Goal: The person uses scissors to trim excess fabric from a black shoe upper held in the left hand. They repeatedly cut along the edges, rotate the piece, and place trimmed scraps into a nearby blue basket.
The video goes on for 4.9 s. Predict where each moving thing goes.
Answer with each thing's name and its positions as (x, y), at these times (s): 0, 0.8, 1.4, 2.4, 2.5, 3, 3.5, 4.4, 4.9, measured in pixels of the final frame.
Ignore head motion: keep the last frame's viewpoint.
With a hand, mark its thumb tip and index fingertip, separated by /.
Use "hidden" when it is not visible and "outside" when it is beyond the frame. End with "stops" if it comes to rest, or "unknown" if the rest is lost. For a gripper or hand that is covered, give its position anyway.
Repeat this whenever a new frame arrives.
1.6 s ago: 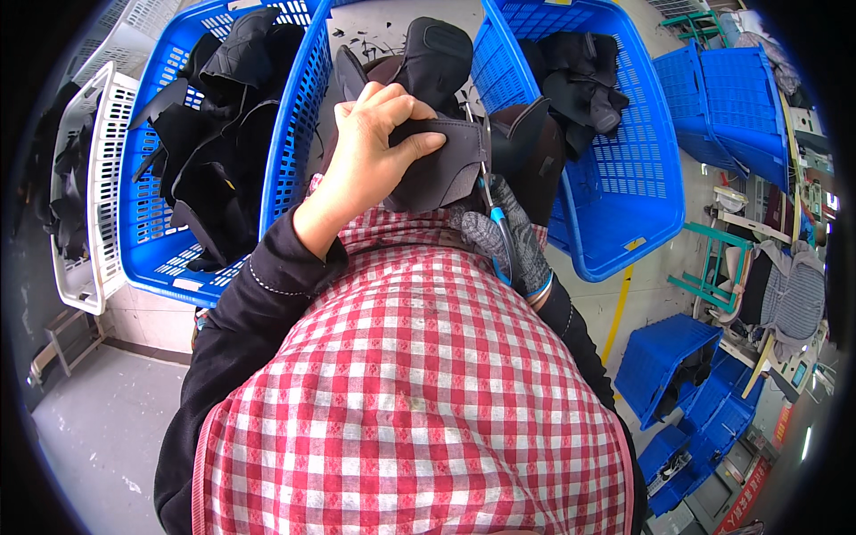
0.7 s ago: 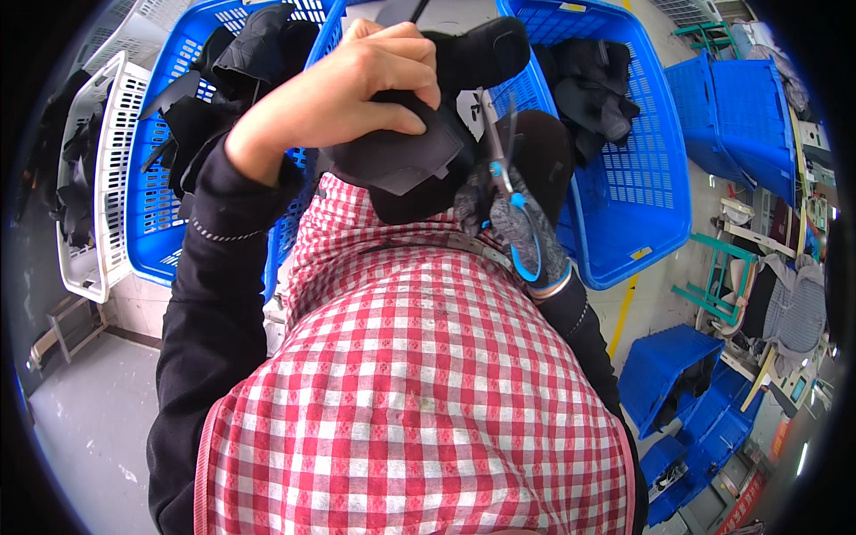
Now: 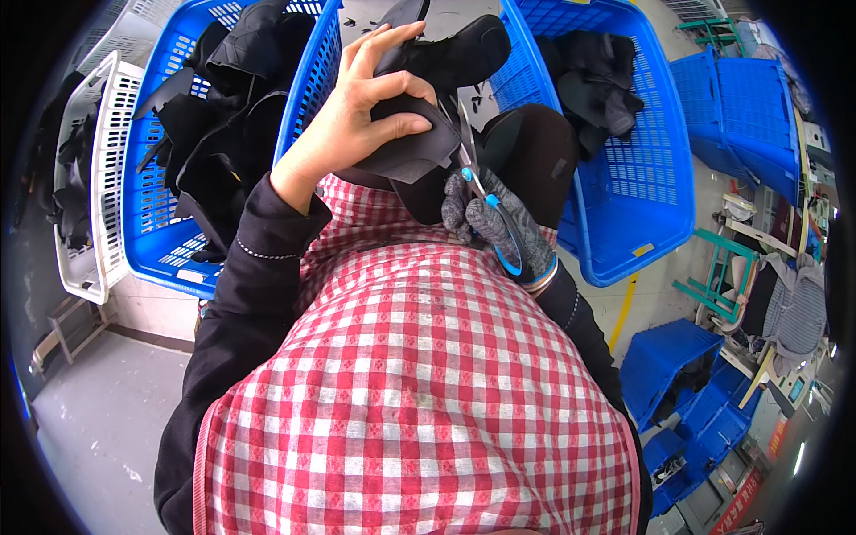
blue-handled scissors: (473, 178) (473, 180) (488, 176) (490, 166) (490, 165) (491, 158) (486, 153) (491, 155) (484, 158)
left hand: (424, 127)/(430, 103) (422, 130)/(429, 96) (435, 136)/(407, 29) (445, 141)/(412, 34) (446, 141)/(412, 34) (449, 142)/(416, 36) (446, 140)/(413, 36) (450, 145)/(418, 38) (447, 144)/(421, 39)
right hand: (473, 195)/(450, 183) (472, 206)/(450, 185) (488, 195)/(473, 176) (463, 182)/(468, 154) (462, 181)/(469, 153) (465, 178)/(478, 142) (461, 173)/(473, 142) (464, 176)/(485, 136) (458, 178)/(475, 144)

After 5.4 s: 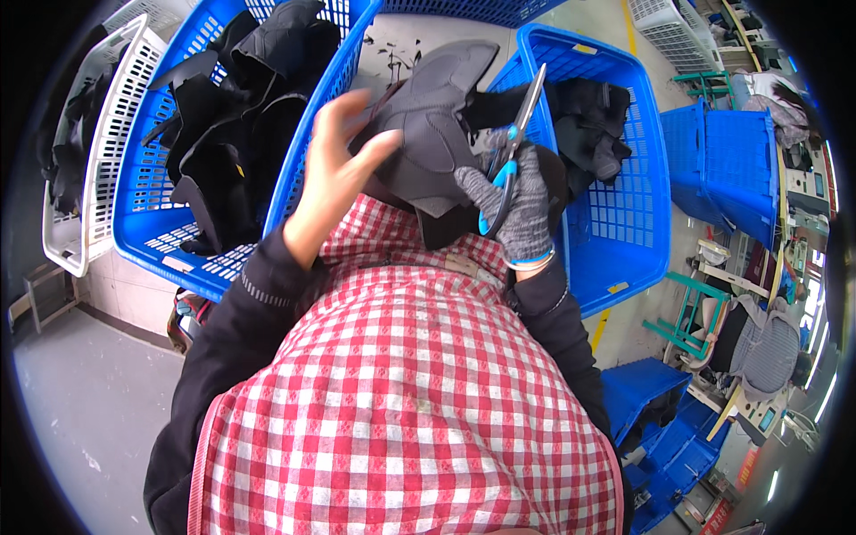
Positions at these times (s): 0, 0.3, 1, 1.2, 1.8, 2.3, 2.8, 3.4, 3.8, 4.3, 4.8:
black shoe upper: (431, 134) (433, 133) (447, 107) (445, 106) (443, 104) (434, 103) (441, 78) stops
blue-handled scissors: (512, 144) (480, 153) (495, 218) (494, 209) (484, 200) (477, 195) (502, 180) (501, 163) stops
left hand: (396, 144)/(370, 103) (405, 123)/(406, 98) (444, 76)/(439, 45) (442, 74)/(438, 44) (435, 75)/(438, 53) (431, 75)/(428, 48) (442, 45)/(447, 46) (446, 46)/(449, 48) (446, 46)/(445, 49) (442, 48)/(445, 41) (438, 49)/(440, 39)
right hand: (467, 180)/(495, 141) (442, 196)/(463, 150) (496, 236)/(477, 224) (504, 219)/(473, 211) (490, 219)/(465, 212) (490, 206)/(462, 206) (503, 182)/(489, 181) (513, 155)/(488, 167) (511, 157)/(486, 165) (501, 171)/(479, 179) (496, 180)/(480, 171)

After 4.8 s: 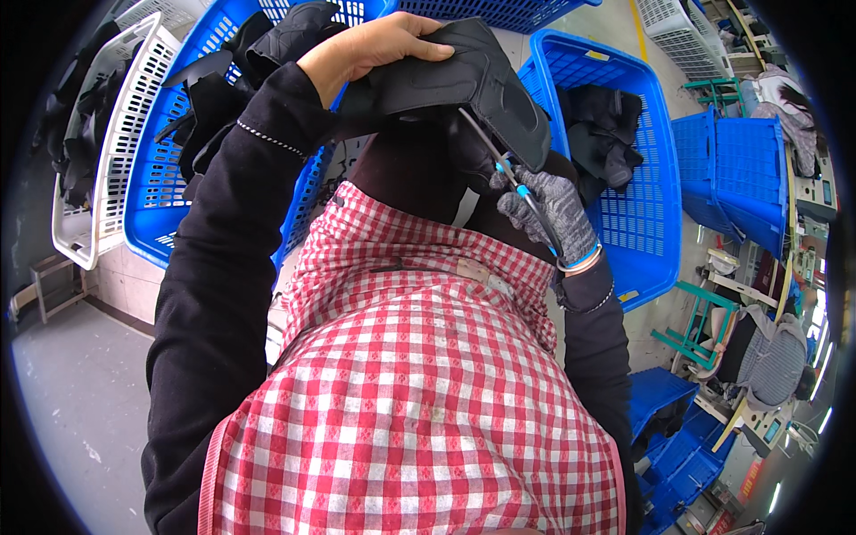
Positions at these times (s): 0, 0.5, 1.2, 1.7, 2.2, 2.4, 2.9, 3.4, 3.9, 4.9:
black shoe upper: (451, 83) (510, 29) (582, 119) (497, 132) (480, 144) (479, 143) (482, 151) (484, 153) (489, 161) (517, 175)
blue-handled scissors: (507, 170) (582, 187) (594, 189) (560, 198) (546, 207) (559, 230) (564, 210) (549, 213) (608, 204) (580, 197)
left hand: (452, 53)/(453, 43) (427, 11)/outside (445, 61)/(454, 34) (499, 213)/(515, 197) (502, 218)/(510, 195) (502, 211)/(507, 197) (500, 208)/(503, 201) (497, 214)/(499, 206) (444, 148)/(439, 130) (520, 220)/(532, 198)
right hand: (508, 185)/(492, 176) (601, 180)/(558, 165) (565, 205)/(590, 186) (518, 218)/(548, 188) (515, 230)/(526, 204) (546, 247)/(558, 217) (581, 212)/(564, 191) (570, 209)/(553, 195) (582, 217)/(585, 192) (564, 218)/(565, 192)

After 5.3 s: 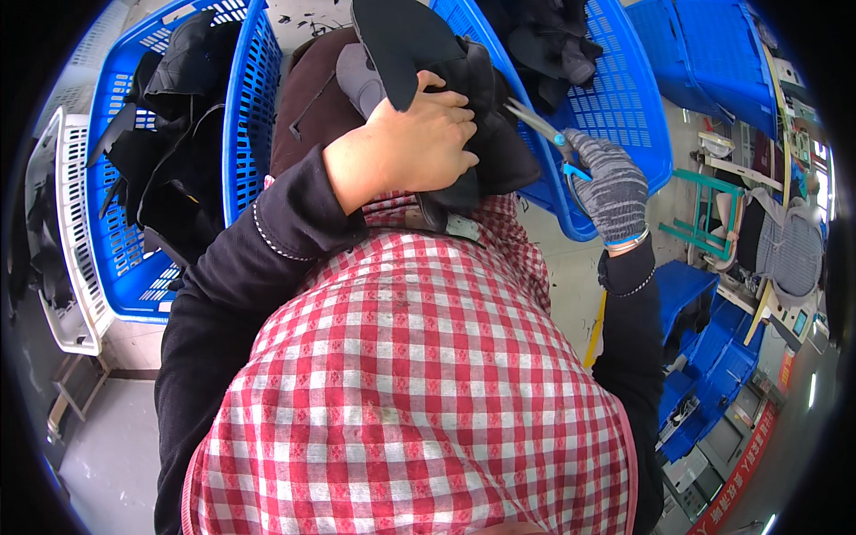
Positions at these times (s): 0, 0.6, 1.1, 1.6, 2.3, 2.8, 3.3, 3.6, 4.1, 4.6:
black shoe upper: (452, 91) (455, 89) (456, 97) (455, 98) (443, 99) (410, 87) (463, 39) (460, 38) (408, 69) (433, 99)
blue-handled scissors: (559, 140) (551, 148) (547, 146) (546, 145) (534, 132) (578, 139) (566, 142) (536, 159) (546, 146) (515, 126)
left hand: (465, 155)/(469, 122) (476, 148)/(470, 118) (474, 148)/(473, 115) (474, 150)/(471, 115) (459, 153)/(474, 122) (363, 184)/(314, 121) (429, 238)/(398, 73) (469, 185)/(444, 60) (388, 163)/(407, 106) (459, 67)/(435, 16)
right hand: (565, 162)/(569, 129) (564, 171)/(566, 141) (563, 172)/(557, 136) (562, 172)/(558, 140) (513, 149)/(521, 119) (524, 144)/(558, 116) (519, 165)/(542, 136) (469, 150)/(473, 116) (534, 139)/(514, 118) (475, 161)/(486, 129)

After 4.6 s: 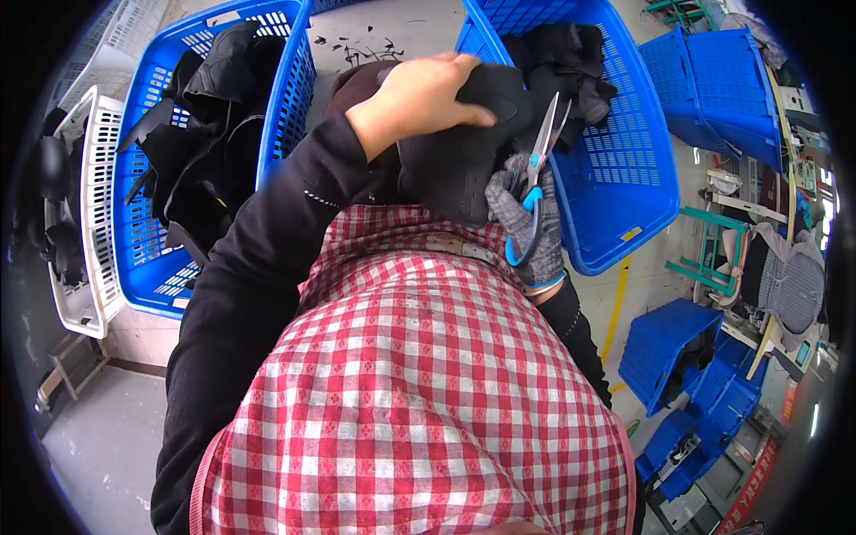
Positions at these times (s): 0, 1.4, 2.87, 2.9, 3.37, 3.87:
black shoe upper: (461, 138) (441, 125) (443, 123) (443, 123) (448, 122) (430, 107)
blue-handled scissors: (534, 167) (491, 199) (500, 190) (500, 190) (500, 184) (603, 203)
left hand: (487, 110)/(468, 60) (429, 94)/(390, 58) (436, 96)/(398, 61) (435, 95)/(398, 61) (445, 94)/(402, 56) (441, 53)/(408, 37)
right hand: (496, 197)/(507, 169) (469, 221)/(473, 185) (498, 210)/(500, 179) (499, 209)/(501, 178) (497, 198)/(498, 170) (595, 200)/(582, 180)

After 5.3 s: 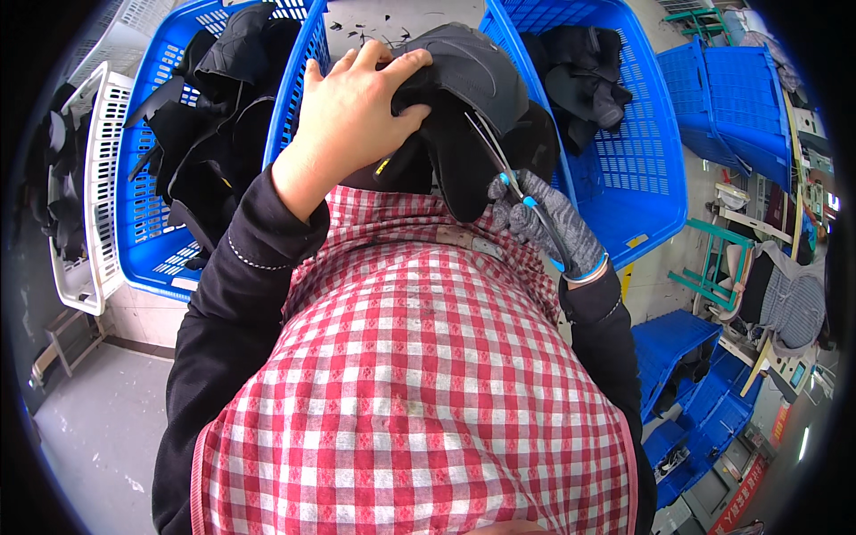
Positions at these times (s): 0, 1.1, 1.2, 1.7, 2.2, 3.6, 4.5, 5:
blue-handled scissors: (511, 183) (510, 174) (507, 170) (515, 165) (509, 159) (576, 105) (538, 95) (529, 106)
left hand: (421, 107)/(423, 59) (414, 127)/(421, 80) (415, 128)/(422, 80) (428, 133)/(432, 83) (429, 134)/(429, 85) (408, 120)/(416, 87) (401, 81)/(397, 75) (430, 75)/(430, 71)
right hand: (521, 177)/(494, 182) (515, 182)/(499, 172) (516, 175)/(498, 169) (518, 199)/(506, 179) (511, 198)/(505, 169) (570, 99)/(539, 100) (505, 123)/(516, 91) (557, 130)/(543, 93)

